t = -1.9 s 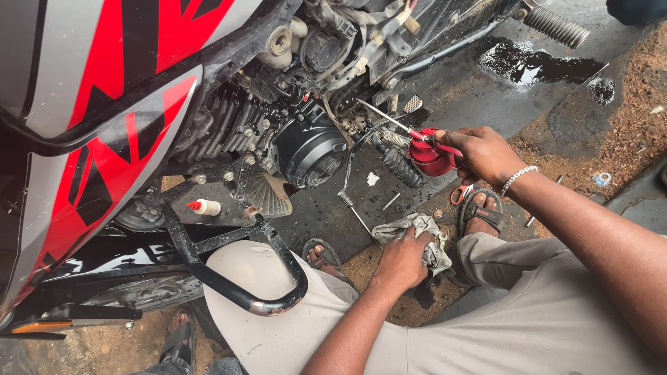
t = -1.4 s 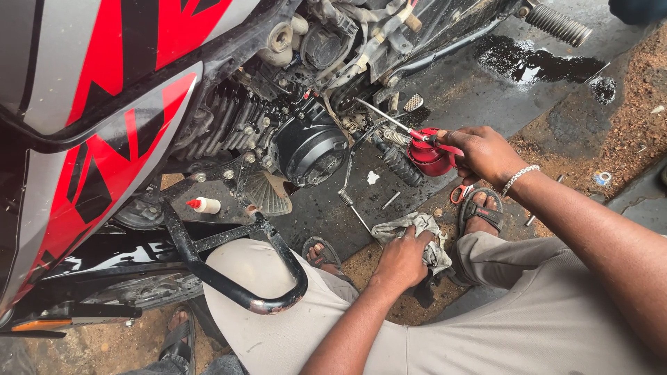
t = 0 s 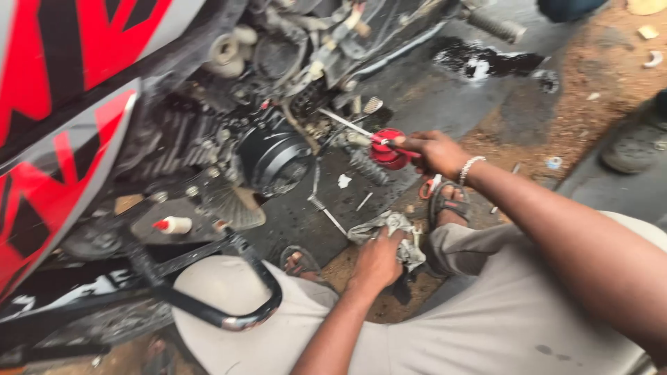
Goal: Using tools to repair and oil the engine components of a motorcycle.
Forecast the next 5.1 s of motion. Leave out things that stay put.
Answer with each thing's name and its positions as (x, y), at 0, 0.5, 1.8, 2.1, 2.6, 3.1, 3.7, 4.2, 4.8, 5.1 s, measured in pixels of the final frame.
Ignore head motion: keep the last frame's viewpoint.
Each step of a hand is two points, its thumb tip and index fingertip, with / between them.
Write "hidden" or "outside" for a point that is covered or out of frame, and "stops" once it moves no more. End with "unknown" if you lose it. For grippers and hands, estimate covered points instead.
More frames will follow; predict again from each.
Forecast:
right hand: (399, 141)/(400, 149) (397, 140)/(400, 153) (400, 138)/(402, 151) (401, 138)/(402, 151) (401, 134)/(403, 148) stops

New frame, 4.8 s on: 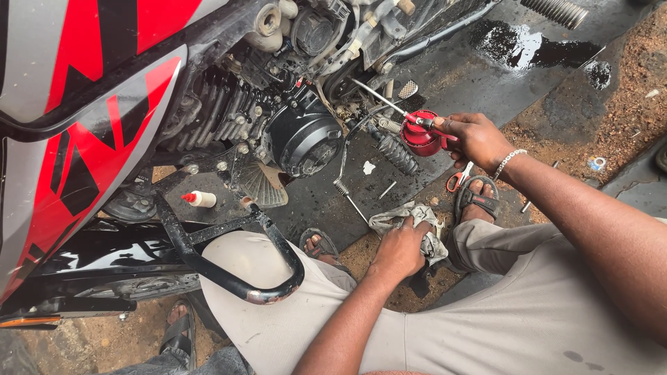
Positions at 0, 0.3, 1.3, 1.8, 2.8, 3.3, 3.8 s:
red oil can with long spout: (423, 132) (422, 133) (423, 134) (422, 134) (428, 130) (556, 177) (571, 259)
dirty grey-white rag: (418, 224) (418, 224) (417, 224) (416, 223) (412, 225) (403, 223) (383, 217)
left hand: (414, 254)/(422, 227) (414, 254)/(421, 227) (414, 256)/(420, 228) (412, 255)/(420, 228) (408, 252)/(421, 226) (399, 245)/(405, 218) (381, 242)/(388, 214)
right hand: (437, 120)/(436, 135) (437, 121)/(434, 134) (438, 122)/(437, 139) (437, 122)/(436, 138) (437, 124)/(443, 135) (573, 185)/(555, 182) (574, 265)/(564, 263)

